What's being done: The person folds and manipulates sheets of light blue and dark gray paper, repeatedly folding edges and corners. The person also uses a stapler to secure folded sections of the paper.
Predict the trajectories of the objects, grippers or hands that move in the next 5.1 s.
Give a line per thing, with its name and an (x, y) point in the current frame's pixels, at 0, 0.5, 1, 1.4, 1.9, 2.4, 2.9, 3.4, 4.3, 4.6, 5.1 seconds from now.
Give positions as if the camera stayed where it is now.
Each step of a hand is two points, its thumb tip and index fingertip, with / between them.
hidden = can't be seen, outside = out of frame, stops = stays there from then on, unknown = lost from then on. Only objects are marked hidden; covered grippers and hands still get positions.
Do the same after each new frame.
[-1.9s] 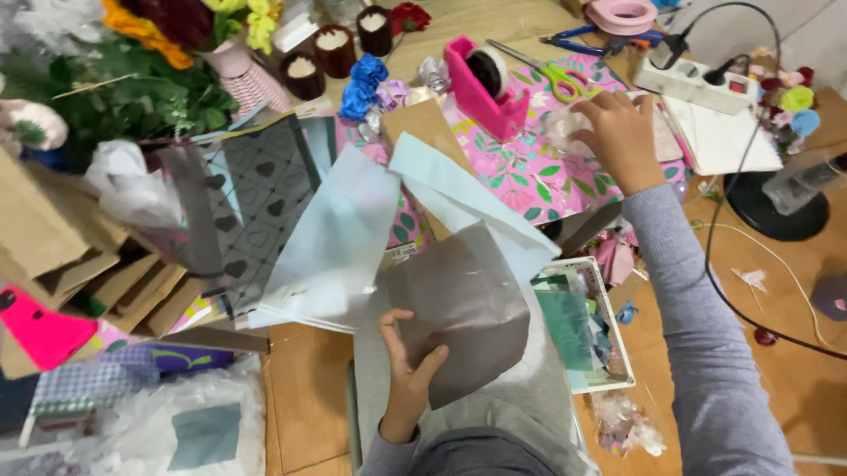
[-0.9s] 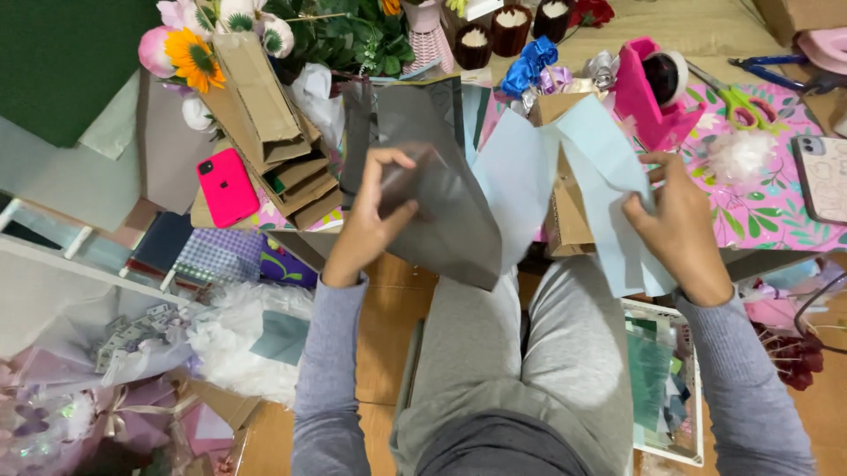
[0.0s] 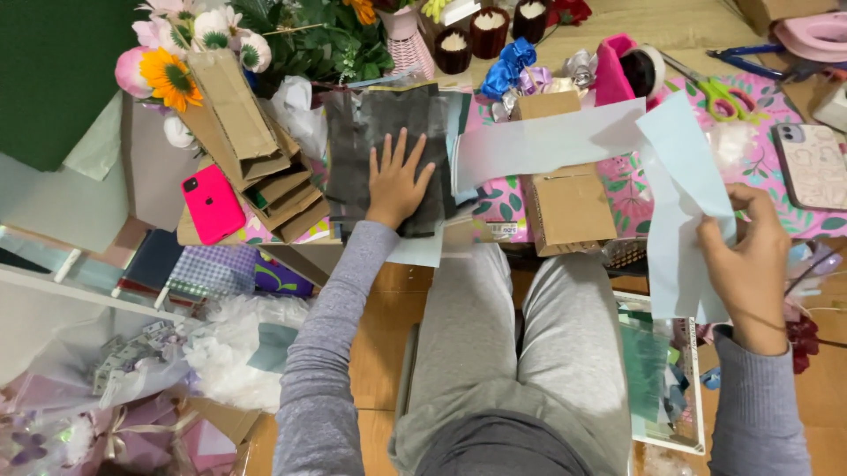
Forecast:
dark gray translucent paper sheet: (388, 152) (394, 122) stops
wide folded light blue paper: (549, 141) (576, 147) (593, 167) (523, 197) (406, 209) (354, 208) (347, 213) (349, 216) (308, 205) (427, 218) (471, 289)
narrow light blue paper strip: (686, 205) (674, 205) (724, 224) (703, 222) (625, 211) (565, 199) (567, 202) (573, 206) (689, 154) (612, 146) (548, 131)
left hand: (432, 166)/(424, 134) (536, 179)/(532, 139) (615, 181)/(637, 167) (588, 188)/(594, 176) (499, 191)/(500, 182) (439, 187)/(442, 179) (438, 195)/(438, 185) (437, 203)/(438, 193) (369, 196)/(385, 201) (425, 196)/(395, 228) (476, 211)/(471, 229)
right hand: (711, 221)/(722, 192) (706, 221)/(706, 197) (777, 236)/(758, 233) (783, 246)/(763, 236) (709, 233)/(690, 222) (645, 213)/(623, 206) (644, 210)/(622, 206) (650, 208)/(628, 204) (751, 191)/(727, 175) (657, 156)/(644, 153) (566, 140)/(603, 103)

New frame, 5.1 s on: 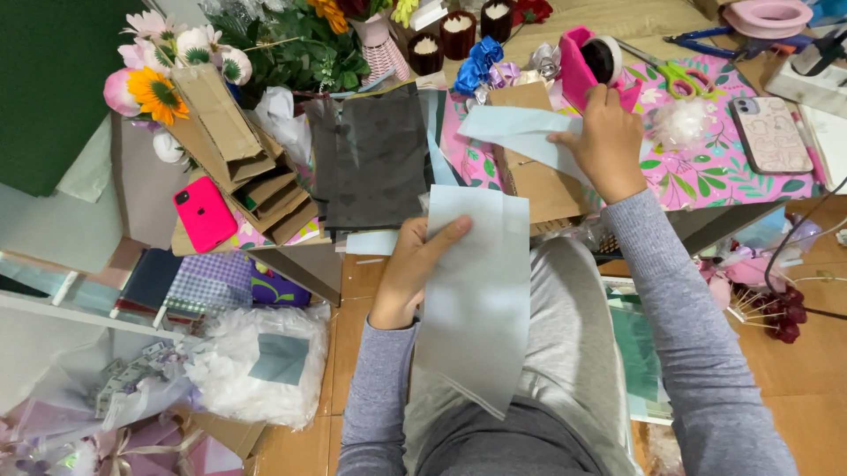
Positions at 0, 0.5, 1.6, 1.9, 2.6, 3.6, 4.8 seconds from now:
wide folded light blue paper: (474, 294) (505, 297) (543, 294) (559, 285) (570, 253) (575, 266) (568, 325)
left hand: (472, 217)/(469, 235) (514, 232)/(508, 255) (563, 248)/(573, 251) (568, 243)/(579, 245) (551, 229)/(558, 236) (564, 249)/(571, 260) (593, 267)/(606, 246)
right hand: (554, 142)/(586, 104) (516, 206)/(505, 193) (571, 251)/(572, 256) (587, 275)/(577, 283) (720, 170)/(746, 168) (681, 121)/(723, 79) (596, 274)/(601, 272)

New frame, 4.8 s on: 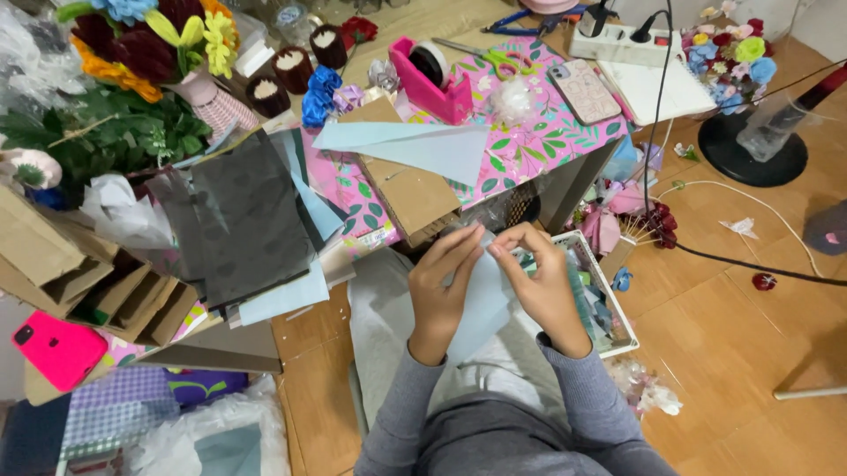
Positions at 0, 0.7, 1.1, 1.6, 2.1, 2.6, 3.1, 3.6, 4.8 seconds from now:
wide folded light blue paper: (479, 297) (485, 293) (520, 271) (556, 257) (543, 253) (558, 236) (557, 222) (549, 267) (450, 318)
left hand: (480, 239)/(483, 217) (495, 244)/(499, 243) (519, 267)/(525, 272) (550, 265)/(555, 273) (537, 82)/(541, 75) (520, 88)/(530, 73) (559, 90)/(563, 66) (545, 244)/(536, 237) (409, 302)/(444, 278)
right hand: (488, 243)/(491, 241) (500, 247)/(502, 245) (527, 245)/(528, 241) (569, 229)/(572, 230) (598, 215)/(598, 218) (585, 212)/(583, 214) (596, 192)/(596, 192) (587, 215)/(575, 205) (465, 302)/(470, 301)

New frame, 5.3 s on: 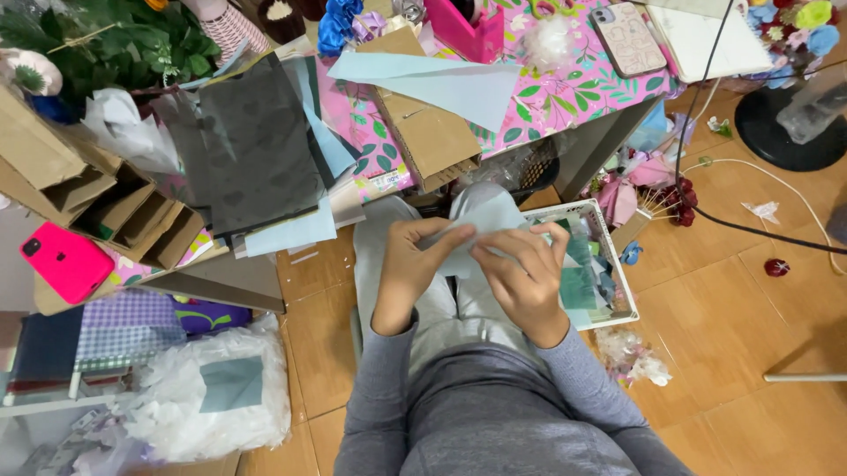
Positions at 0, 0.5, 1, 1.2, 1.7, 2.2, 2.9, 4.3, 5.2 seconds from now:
wide folded light blue paper: (479, 238) (499, 216) (456, 206) (444, 200) (434, 184) (418, 205) (388, 202) (436, 277) (452, 299)
left hand: (475, 228)/(474, 231) (448, 189)/(450, 197) (409, 185)/(411, 200) (402, 184)/(406, 194) (400, 171)/(406, 179) (329, 198)/(334, 209) (265, 230)/(268, 234) (460, 257)/(445, 249) (480, 276)/(460, 224)
right hand: (475, 249)/(474, 256) (489, 260)/(491, 271) (570, 49)/(581, 44) (564, 23)/(568, 17) (560, 30)/(563, 12) (561, 42)/(542, 36) (490, 208)/(513, 164) (492, 249)/(491, 250) (482, 245)/(479, 251)

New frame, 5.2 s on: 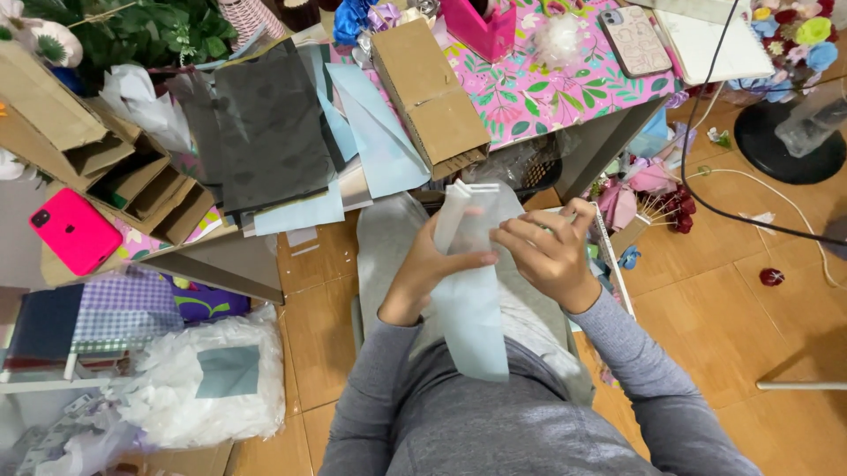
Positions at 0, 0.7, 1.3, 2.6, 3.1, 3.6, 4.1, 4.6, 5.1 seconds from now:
wide folded light blue paper: (470, 280) (469, 273) (458, 271) (326, 119) (316, 127) (306, 116) stops
narrow light blue paper strip: (379, 132) (379, 132) (379, 132) (379, 132) (403, 109) (471, 135) (467, 171) (477, 192) (505, 212)
left hand: (496, 262)/(475, 212) (503, 260)/(469, 202) (489, 244)/(449, 195) (335, 83)/(310, 54) (352, 116)/(323, 84) (396, 145)/(382, 121) (453, 179)/(414, 152) (482, 206)/(470, 181) (506, 234)/(481, 156)
right hand: (500, 230)/(496, 237) (499, 228)/(502, 230) (641, 27)/(632, 33) (549, 72)/(555, 51) (440, 173)/(412, 140) (515, 158)/(518, 145) (562, 165)/(560, 149) (559, 189)/(557, 157) (526, 195)/(529, 189)

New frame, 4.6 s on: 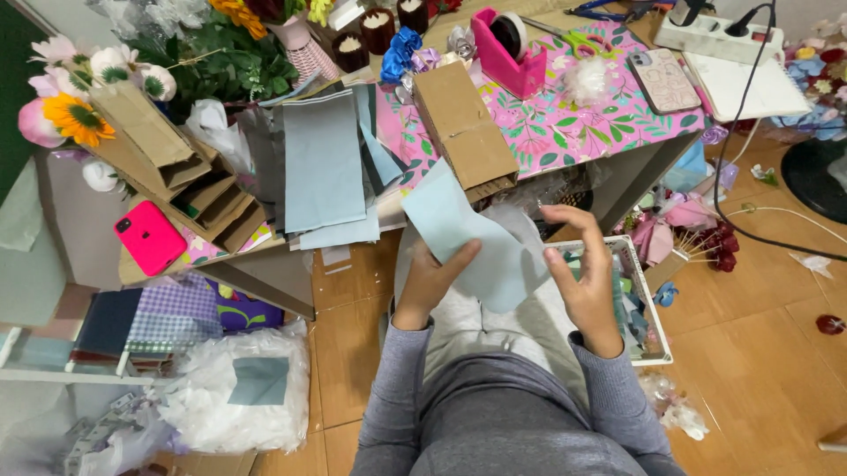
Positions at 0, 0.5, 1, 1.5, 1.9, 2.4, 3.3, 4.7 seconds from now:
narrow light blue paper strip: (474, 238) (495, 262) (496, 248) (562, 231) (569, 236) (494, 227) (489, 266) (479, 223)
left hand: (477, 253)/(468, 227) (489, 287)/(471, 208) (498, 245)/(491, 228) (499, 238)/(494, 242) (508, 242)/(502, 244) (471, 221)/(467, 228) (494, 255)/(494, 266) (439, 228)/(447, 207)
right hand: (547, 245)/(548, 212) (517, 246)/(521, 241) (508, 249)/(509, 249) (519, 250)/(516, 258) (539, 257)/(521, 265) (589, 218)/(595, 210) (595, 47)/(593, 55) (487, 219)/(492, 231)

